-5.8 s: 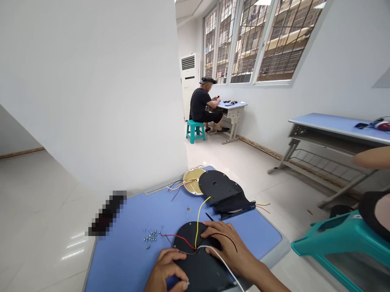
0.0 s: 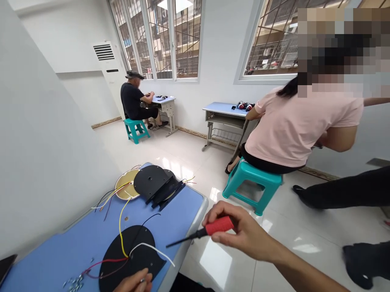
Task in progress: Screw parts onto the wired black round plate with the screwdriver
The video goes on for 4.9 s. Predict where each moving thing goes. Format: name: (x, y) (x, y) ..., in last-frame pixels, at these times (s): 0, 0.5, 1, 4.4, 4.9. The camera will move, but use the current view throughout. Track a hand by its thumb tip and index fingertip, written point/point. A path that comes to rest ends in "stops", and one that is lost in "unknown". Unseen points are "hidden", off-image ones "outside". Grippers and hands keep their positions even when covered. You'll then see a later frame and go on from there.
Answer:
wired black round plate: (129, 260) (129, 260) (119, 268) hidden hidden
red-handled screwdriver: (210, 230) (183, 244) (144, 256) (140, 273) (139, 265)
right hand: (211, 237)/(211, 225) (180, 249)/(176, 242) (144, 271)/(132, 268) (142, 275)/(125, 283) (135, 265)/(139, 270)

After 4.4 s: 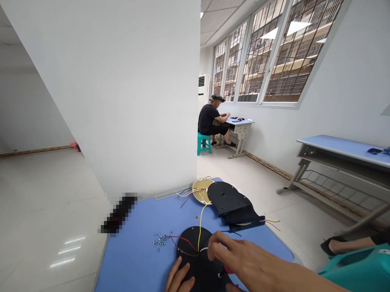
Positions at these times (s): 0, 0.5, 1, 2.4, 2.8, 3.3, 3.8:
wired black round plate: hidden hidden (199, 259) (192, 249) (189, 245) (191, 250) (195, 257)
red-handled screwdriver: (227, 266) (223, 258) (228, 252) (201, 280) (193, 272) hidden hidden
right hand: (227, 270)/(215, 263) (220, 256)/(224, 263) (227, 252)/(217, 248) (201, 278)/(195, 287) (192, 276)/(188, 277) (197, 285)/outside (207, 290)/outside

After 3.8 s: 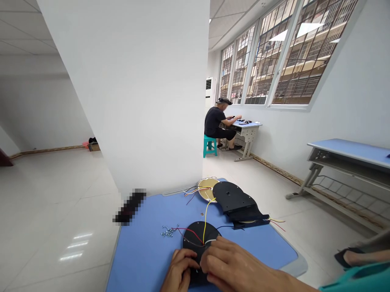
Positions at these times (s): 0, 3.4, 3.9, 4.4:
wired black round plate: (201, 245) (204, 258) (205, 249) (209, 248)
red-handled screwdriver: hidden hidden (202, 252) (216, 225)
left hand: (188, 268)/(201, 272) (203, 285)/(209, 247) (202, 277)/(206, 240) (161, 233)/(165, 228)
right hand: (212, 271)/(208, 279) (195, 245)/(198, 246) (202, 256)/(197, 253) (215, 228)/(211, 228)

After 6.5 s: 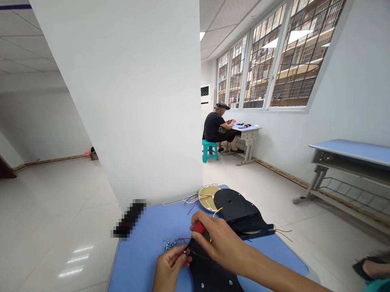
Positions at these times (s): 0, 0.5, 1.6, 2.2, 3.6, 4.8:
wired black round plate: (210, 267) (212, 270) (212, 267) (212, 267) (213, 258) (213, 258)
red-handled screwdriver: (197, 230) (188, 235) (187, 234) hidden (205, 218) (218, 213)
left hand: (188, 252)/(189, 246) (190, 250)/(196, 248) (191, 259)/(192, 243) (189, 257)/(189, 244) (175, 236)/(181, 237) (200, 225)/(204, 227)
right hand: (194, 232)/(192, 229) (189, 237)/(185, 234) (180, 237)/(182, 227) (183, 240)/(182, 230) (201, 215)/(196, 214) (216, 210)/(213, 212)

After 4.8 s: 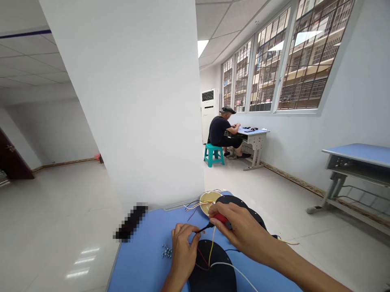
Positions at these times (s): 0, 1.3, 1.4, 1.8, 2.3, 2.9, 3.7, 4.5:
red-handled screwdriver: (215, 221) (209, 224) (208, 223) (203, 222) (204, 231) (204, 231) (204, 229) (205, 233)
left hand: (199, 232)/(203, 234) (205, 238)/(208, 237) (204, 239)/(208, 238) (203, 239)/(206, 240) (205, 245)/(205, 237) stops
right hand: (213, 218)/(210, 220) (208, 223)/(202, 225) (207, 222)/(202, 224) (201, 220)/(199, 220) (199, 221)/(196, 219) (199, 220)/(201, 216) (199, 219)/(203, 215) (201, 221)/(200, 216)

